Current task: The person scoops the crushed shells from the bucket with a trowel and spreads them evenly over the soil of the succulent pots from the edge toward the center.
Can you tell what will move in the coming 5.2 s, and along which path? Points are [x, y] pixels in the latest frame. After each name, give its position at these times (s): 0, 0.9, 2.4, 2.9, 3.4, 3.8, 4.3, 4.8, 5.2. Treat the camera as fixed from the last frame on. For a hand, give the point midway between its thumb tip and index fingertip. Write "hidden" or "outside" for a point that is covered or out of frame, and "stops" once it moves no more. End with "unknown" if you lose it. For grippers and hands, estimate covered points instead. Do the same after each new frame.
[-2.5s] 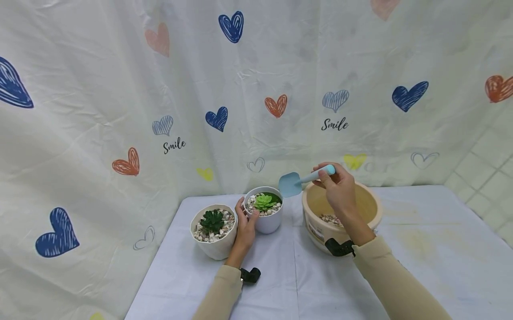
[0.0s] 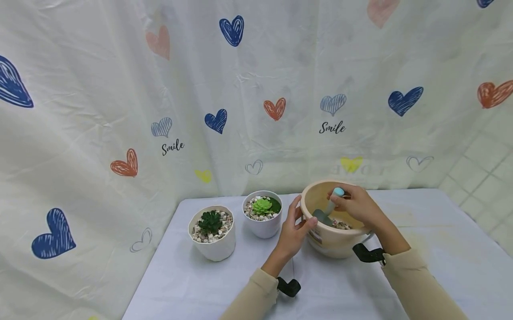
light blue trowel: [329, 209] [332, 207] [351, 197] [350, 194] [332, 184] [314, 187] [307, 188] stops
right hand: [336, 196] [345, 189] [388, 183] [389, 181] [368, 170] [346, 170] [332, 172] [327, 172] [327, 172]

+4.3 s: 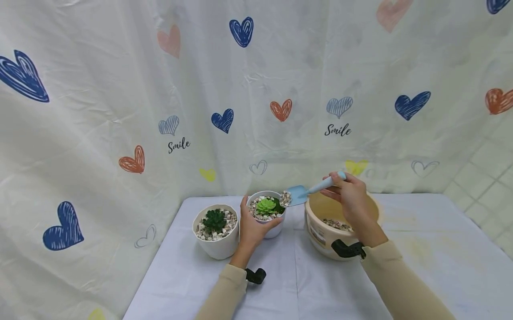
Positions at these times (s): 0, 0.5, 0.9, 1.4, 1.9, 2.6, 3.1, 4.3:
right hand: [338, 174] [332, 173] [332, 174] [332, 173] [330, 173] [330, 173] [332, 172] [324, 174]

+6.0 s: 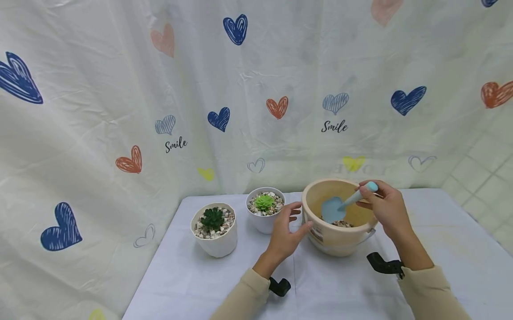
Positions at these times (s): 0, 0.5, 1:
right hand: [366, 187] [356, 188] [354, 193]

